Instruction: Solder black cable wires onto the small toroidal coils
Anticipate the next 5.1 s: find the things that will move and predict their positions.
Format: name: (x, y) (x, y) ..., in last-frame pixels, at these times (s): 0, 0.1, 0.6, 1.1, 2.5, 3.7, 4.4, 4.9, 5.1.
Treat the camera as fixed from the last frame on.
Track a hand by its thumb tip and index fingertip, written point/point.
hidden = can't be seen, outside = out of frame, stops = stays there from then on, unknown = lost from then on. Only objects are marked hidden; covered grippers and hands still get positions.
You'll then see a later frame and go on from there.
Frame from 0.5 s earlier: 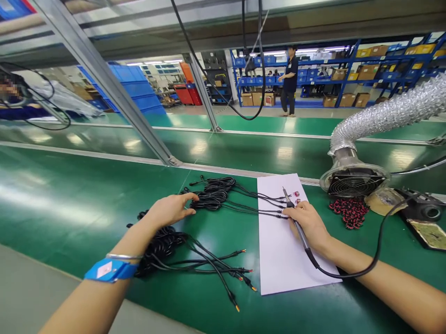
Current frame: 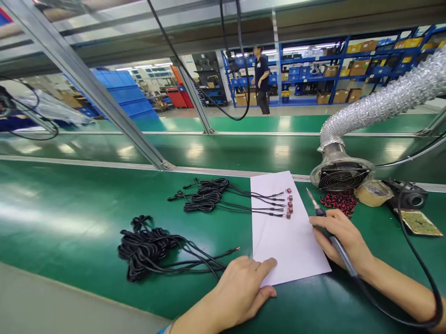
soldering iron: (333, 239) (357, 241) (379, 239) (357, 224) (385, 275) (392, 270) (390, 270) (394, 286) (392, 289)
small bunch of red toroidal coils: hidden hidden hidden (333, 211) (344, 226) stops
thin silver solder wire: (257, 146) (257, 147) (289, 148) (288, 149) (278, 162) (288, 156) stops
left hand: (273, 294)/(276, 268) (265, 285)/(273, 265) (306, 226)/(310, 224) (329, 206)/(331, 211) (353, 263)/(358, 266) (360, 255)/(350, 263) (353, 252)/(348, 263) (350, 263)/(349, 274) (350, 264)/(352, 275)
right hand: (319, 228)/(310, 222) (338, 228)/(330, 221) (361, 227)/(364, 220) (348, 225)/(350, 215) (368, 267)/(363, 259) (378, 256)/(362, 246) (370, 255)/(363, 251) (377, 271)/(364, 265) (375, 272)/(363, 269)

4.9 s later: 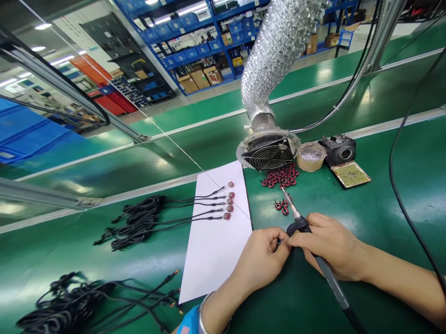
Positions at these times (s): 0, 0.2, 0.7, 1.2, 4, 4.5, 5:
soldering iron: (317, 257) (319, 258) (325, 237) (320, 242) (325, 249) (345, 245) (320, 249)
bundled black cable with stripped wires: hidden hidden hidden hidden (205, 292) (195, 301) (156, 302)
thin silver solder wire: (188, 156) (189, 154) (199, 145) (217, 140) (186, 135) (143, 155) (91, 199)
left hand: (289, 241)/(288, 253) (288, 243)/(291, 253) (294, 252)/(294, 243) (286, 242)/(296, 243) (234, 283)/(248, 279) (217, 303)/(202, 274) (132, 323)/(154, 291)
right hand: (305, 245)/(290, 246) (307, 245)/(294, 247) (309, 230)/(300, 227) (306, 231)/(295, 232) (305, 253)/(295, 244) (313, 247)/(308, 238) (298, 252)/(292, 244)

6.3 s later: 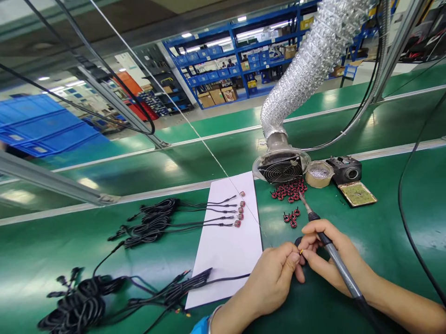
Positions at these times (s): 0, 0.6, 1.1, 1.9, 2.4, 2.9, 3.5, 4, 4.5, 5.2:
soldering iron: (332, 250) (331, 259) (322, 267) (327, 262) (327, 267) (342, 260) (360, 254) (358, 256) (357, 257) (359, 265)
bundled black cable with stripped wires: (192, 284) (193, 282) (196, 275) (193, 267) (193, 267) (194, 268) (197, 267) stops
thin silver solder wire: (210, 152) (200, 157) (202, 158) (213, 155) (204, 161) (208, 158) (210, 162) (212, 166) (212, 168) (212, 170)
left hand: (299, 251)/(302, 273) (297, 257)/(301, 265) (291, 251)/(295, 253) (299, 257)/(296, 270) (295, 256)/(294, 271) (293, 248)/(293, 259) stops
right hand: (305, 250)/(303, 234) (307, 251)/(307, 249) (298, 256)/(299, 262) (304, 254)/(297, 250) (308, 255)/(297, 257) (322, 246)/(304, 237) (341, 250)/(333, 247) (338, 249)/(329, 247) (338, 252)/(328, 250) (341, 264)/(330, 256)

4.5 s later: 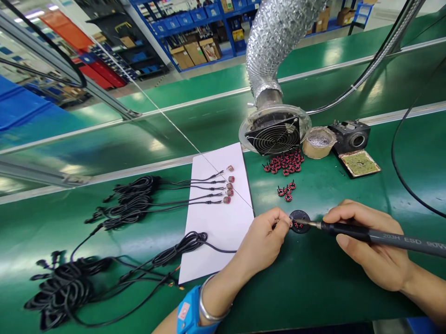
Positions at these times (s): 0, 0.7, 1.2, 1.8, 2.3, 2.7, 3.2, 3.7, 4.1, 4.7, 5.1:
soldering iron: (361, 233) (364, 243) (366, 243) (319, 242) (318, 244) (318, 246) (381, 252) (375, 275) (373, 277) (380, 280) (377, 253)
left hand: (287, 220)/(288, 230) (286, 221)/(288, 231) (287, 220)/(287, 231) (291, 222)/(287, 242) (293, 224)/(294, 237) (294, 225)/(293, 245) (290, 229)/(291, 241) (291, 228)/(291, 241) (291, 230)/(291, 243) (292, 229)/(291, 243) (289, 226)/(291, 239)
right hand: (339, 227)/(328, 226) (343, 240)/(330, 233) (344, 240)/(332, 233) (302, 229)/(288, 230) (304, 231)/(287, 224) (303, 233)/(285, 227) (344, 236)/(330, 215) (350, 268)/(332, 255) (350, 271)/(328, 256) (357, 275)/(337, 260) (342, 239)/(330, 222)

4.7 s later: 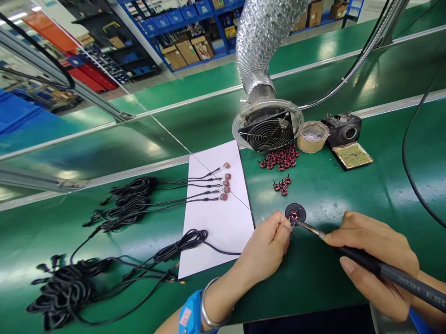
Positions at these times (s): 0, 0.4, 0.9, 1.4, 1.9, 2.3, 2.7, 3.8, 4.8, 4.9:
soldering iron: (369, 263) (366, 237) (317, 222) (316, 221) (318, 221) (351, 233) (358, 233) (309, 231) (313, 226) (312, 226)
thin silver solder wire: (176, 139) (179, 137) (189, 134) (186, 136) (187, 137) (187, 133) (191, 133) (187, 133) (182, 135) (183, 135)
left hand: (288, 222)/(288, 235) (286, 218)/(288, 231) (288, 214)/(289, 230) (285, 209)/(286, 224) (284, 208)/(285, 224) (285, 215)/(284, 229) (284, 214)/(284, 228) (285, 215)/(282, 230) (293, 215)/(290, 227) (294, 216)/(290, 227)
right hand: (349, 260)/(329, 246) (335, 227)/(321, 211) (299, 213)/(286, 215) (300, 212)/(287, 212) (301, 211)/(288, 210) (320, 224)/(304, 207) (336, 235)/(323, 226) (298, 218)/(278, 211) stops

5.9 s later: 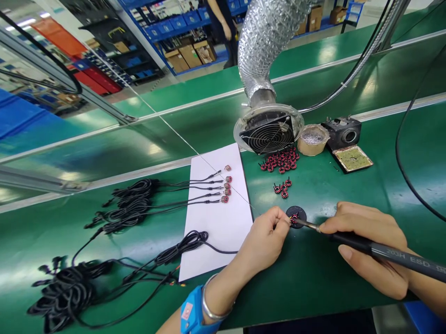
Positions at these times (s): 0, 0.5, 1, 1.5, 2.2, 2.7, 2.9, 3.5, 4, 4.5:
soldering iron: (362, 244) (360, 246) (367, 245) (363, 231) (321, 233) (321, 233) (321, 237) (370, 227) (364, 222) (363, 227)
bundled black cable with stripped wires: (184, 245) (184, 245) (185, 244) (186, 244) (187, 245) (188, 245) (191, 245) (192, 245) stops
thin silver solder wire: (184, 139) (185, 141) (185, 141) (184, 141) (187, 140) (185, 141) (183, 140) (185, 143) (185, 147) (186, 148)
right hand: (343, 245)/(321, 234) (343, 246)/(321, 234) (348, 245)/(325, 233) (331, 222)/(317, 207) (303, 219)/(288, 220) (303, 222)/(289, 216) (306, 221)/(288, 217) (340, 220)/(326, 198) (343, 222)/(330, 219) (343, 226)/(329, 225)

